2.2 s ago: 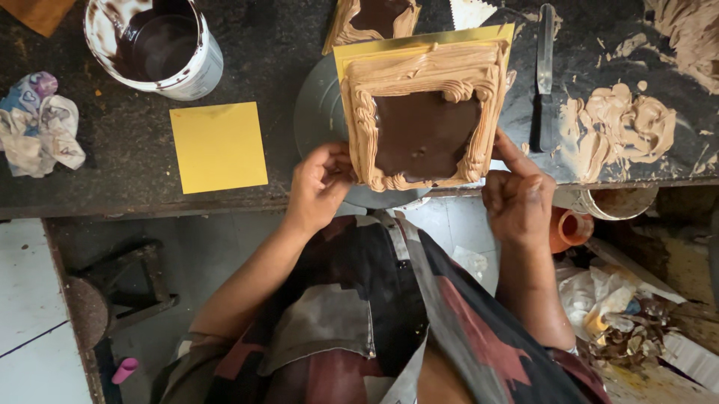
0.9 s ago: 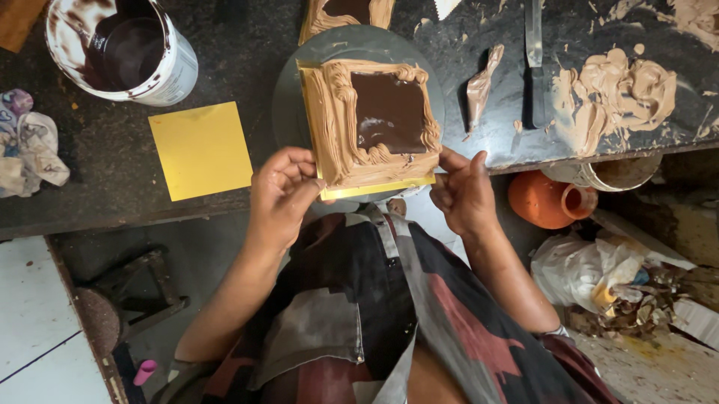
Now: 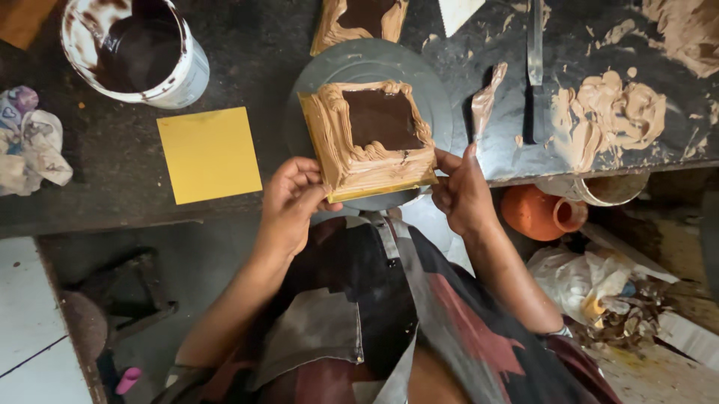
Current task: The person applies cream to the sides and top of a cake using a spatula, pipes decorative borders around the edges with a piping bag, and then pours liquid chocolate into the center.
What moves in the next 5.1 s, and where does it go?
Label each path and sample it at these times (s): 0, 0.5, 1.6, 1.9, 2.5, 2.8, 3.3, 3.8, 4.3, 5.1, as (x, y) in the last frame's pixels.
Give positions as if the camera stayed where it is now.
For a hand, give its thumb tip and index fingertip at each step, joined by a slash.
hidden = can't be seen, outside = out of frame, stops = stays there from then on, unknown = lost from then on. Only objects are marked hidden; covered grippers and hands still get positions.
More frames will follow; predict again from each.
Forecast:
square frosted cake with chocolate center: (371, 137) (374, 133) outside stops
round grey cake turntable: (371, 121) (371, 121) (371, 121) (387, 121) (362, 128) stops
square yellow cake board: (210, 155) (210, 155) (210, 155) (210, 155) (210, 155) (210, 155) (210, 155) (210, 155) (210, 155) (233, 167)
long metal spatula with black handle: (536, 73) (536, 73) (536, 73) (536, 73) (579, 92) (553, 170) (515, 169) (560, 170) (547, 179) (220, 145)
small piping bag of cream: (485, 102) (485, 102) (485, 102) (485, 102) (517, 80) (491, 69) (507, 57) (516, 71) (438, 84) (438, 84)
left hand: (326, 184)/(325, 171) (327, 187)/(324, 171) (255, 32)/(244, 15) (325, 99)/(317, 64) (524, 116)/(515, 85) (494, 87)/(491, 70) (516, 63)/(515, 50) (524, 91)/(531, 59) (314, 195)/(273, 159) (187, 164)/(146, 152)
right hand: (475, 146)/(422, 149) (453, 142)/(421, 141) (460, 169)/(459, 156) (500, 146)/(519, 135) (564, 129)/(577, 100) (544, 199)/(540, 183) (519, 200)/(515, 177) (559, 203)/(555, 182) (537, 156)/(539, 133) (287, 186)/(288, 145)

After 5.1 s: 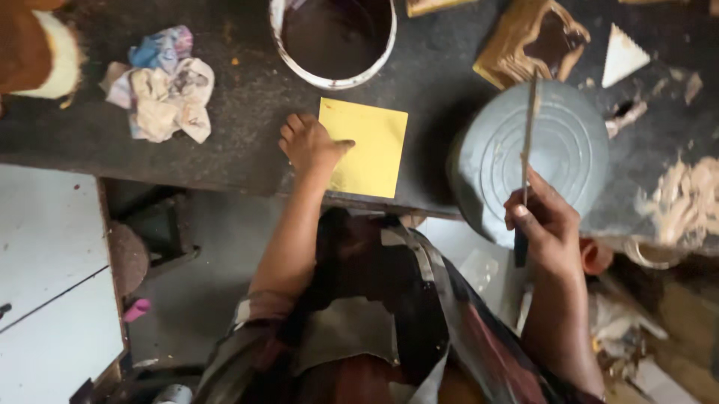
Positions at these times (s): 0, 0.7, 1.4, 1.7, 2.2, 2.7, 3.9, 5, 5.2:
round grey cake turntable: (532, 163) (532, 163) (532, 163) (496, 146) (507, 164) stops
square yellow cake board: (362, 148) (343, 179) (495, 157) (515, 165) (515, 165) (515, 165) (515, 165) (515, 165) (521, 213)
long metal spatula with black handle: (526, 168) (639, 185) (624, 242) (596, 221) (701, 193) (668, 174) hidden outside (692, 259)
square golden sponge layer: outside outside outside outside outside outside (238, 117) (529, 213) (538, 222)
left hand: (350, 144)/(308, 120) (349, 188)/(332, 175) (463, 178)/(449, 140) (466, 209)/(464, 157) (456, 193)/(423, 150) (239, 75)/(198, 52) (285, 132)/outside (537, 262)/(573, 176) (490, 257)/(495, 168)
right hand: (516, 209)/(527, 167) (605, 225)/(606, 199) (603, 265)/(623, 234) (595, 244)/(590, 215) (667, 226)/(667, 217) (625, 203)/(644, 184) (674, 237)/(696, 231) (686, 295)/outside (628, 271)/(673, 244)

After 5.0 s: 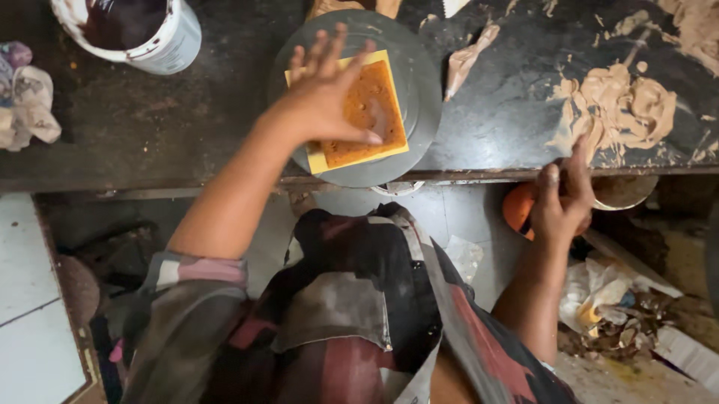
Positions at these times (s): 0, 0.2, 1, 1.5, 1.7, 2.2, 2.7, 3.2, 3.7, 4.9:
round grey cake turntable: (354, 99) (354, 99) (340, 112) (309, 115) stops
square yellow cake board: (348, 112) (345, 111) (337, 125) (314, 130) stops
long metal spatula with black handle: (595, 118) (512, 111) (397, 153) (544, 222) (617, 222) (619, 170) (648, 176) (611, 158) (555, 135) (582, 164)
square golden sponge layer: (359, 112) (352, 112) (335, 126) (310, 128) stops
left hand: (363, 155)/(366, 53) (311, 159)/(284, 61) (286, 176)/(261, 118) (227, 260)/(267, 221) (346, 377)/(389, 394) outside (569, 269)/(593, 214) (435, 126)/(417, 95) (430, 192)/(426, 162) (420, 214)/(420, 179)
right hand: (551, 168)/(583, 137) (474, 152)/(514, 111) (372, 140)/(411, 93) (532, 241)/(561, 209) (585, 232)/(616, 204) (604, 204)/(612, 180) (631, 192)/(645, 169) (619, 198)/(621, 167) (545, 155)/(552, 146) (568, 191)/(584, 176)

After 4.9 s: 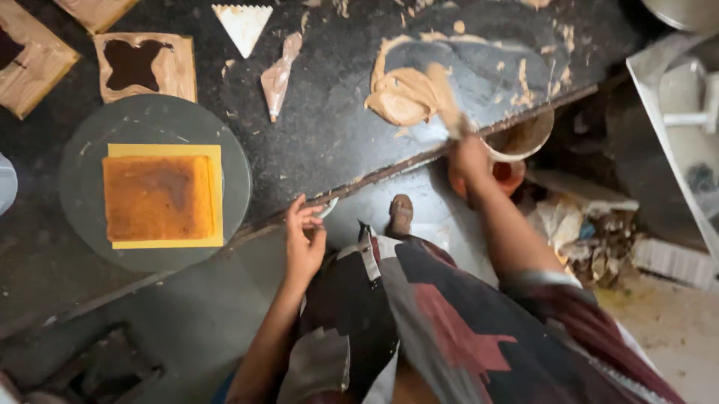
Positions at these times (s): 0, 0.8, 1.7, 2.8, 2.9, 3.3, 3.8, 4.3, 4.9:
round grey cake turntable: (155, 183) (155, 183) (155, 183) (155, 183) (155, 183) (155, 183) (155, 183) (179, 194) (193, 188)
long metal spatula with black handle: (453, 114) (468, 120) (498, 84) (501, 142) (498, 142) (435, 165) (324, 171) (235, 213) (239, 220)
left hand: (317, 227)/(299, 198) (331, 219)/(316, 182) (432, 188)/(421, 183) (393, 221)/(371, 176) (381, 220)/(358, 181) (364, 223)/(341, 199) (202, 303)/(164, 315) (221, 271)/(115, 284) (220, 265)/(122, 279)
right hand: (452, 143)/(460, 124) (468, 146)/(461, 135) (501, 84)/(513, 104) (500, 163)/(503, 134) (500, 161)/(501, 140) (436, 165)/(429, 148) (341, 188)/(325, 171) (259, 236)/(245, 228) (265, 224)/(257, 219)

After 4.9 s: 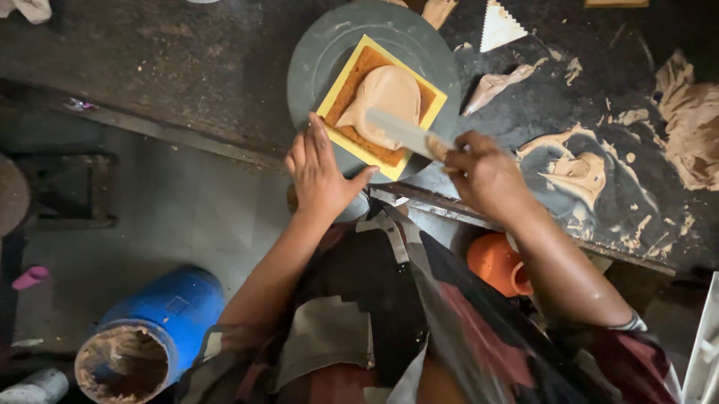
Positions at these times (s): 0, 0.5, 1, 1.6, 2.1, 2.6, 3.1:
long metal spatula with black handle: (433, 146) (463, 136) (453, 140) (460, 125) (472, 101) (425, 125) (460, 106)
left hand: (377, 169)/(310, 115) (361, 177)/(350, 148) (350, 154)/(332, 130) (346, 152)/(335, 129) (353, 162)/(342, 138) (350, 182)/(335, 152) (367, 205)/(355, 170)
right hand: (452, 165)/(449, 157) (469, 168)/(474, 147) (462, 166)/(467, 158) (462, 155)/(470, 140) (471, 126)/(472, 116) (430, 154)/(437, 138) (456, 135)/(460, 129)

